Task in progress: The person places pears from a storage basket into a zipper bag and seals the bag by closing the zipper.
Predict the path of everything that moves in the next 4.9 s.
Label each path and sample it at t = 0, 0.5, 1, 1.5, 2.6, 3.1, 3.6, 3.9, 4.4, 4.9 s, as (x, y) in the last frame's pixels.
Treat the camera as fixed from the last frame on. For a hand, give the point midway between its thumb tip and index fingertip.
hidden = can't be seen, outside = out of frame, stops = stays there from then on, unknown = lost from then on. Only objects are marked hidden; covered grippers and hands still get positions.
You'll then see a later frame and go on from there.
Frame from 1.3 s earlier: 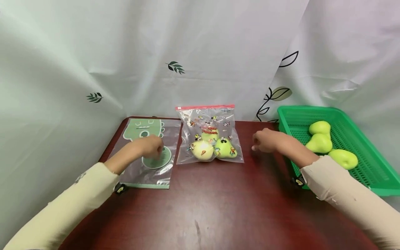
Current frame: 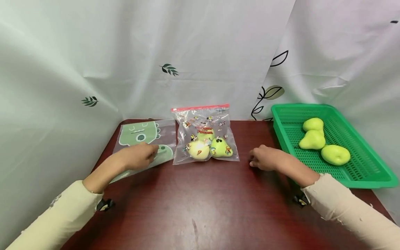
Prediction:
clear zipper bag with green dinosaur print: (143, 146) (150, 154) (171, 158) (197, 158) (204, 165) (222, 169) (233, 162) (232, 166) (235, 172) (236, 171)
left hand: (149, 159) (159, 132) (189, 113) (202, 113) (197, 119) (201, 126) (202, 128) (203, 131) (211, 133) (212, 126)
right hand: (249, 164) (246, 159) (239, 154) (234, 149) (249, 142) (259, 125) (263, 120) (261, 127) stops

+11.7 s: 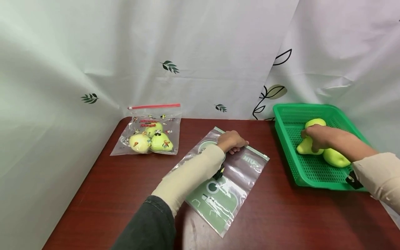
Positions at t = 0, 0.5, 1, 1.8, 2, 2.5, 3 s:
clear zipper bag with green dinosaur print: (224, 181) (221, 180) (225, 168) (218, 159) (214, 157) (208, 140) hidden
green pear: hidden (308, 146) (313, 140) (313, 137) (313, 137) (312, 134) hidden
left hand: (243, 147) (239, 147) (239, 139) (224, 126) (225, 121) (217, 103) unknown

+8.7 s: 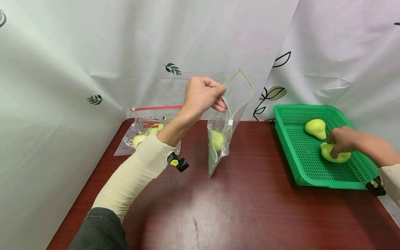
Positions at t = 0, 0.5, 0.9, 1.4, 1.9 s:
green pear: hidden hidden hidden (318, 124) (311, 114)

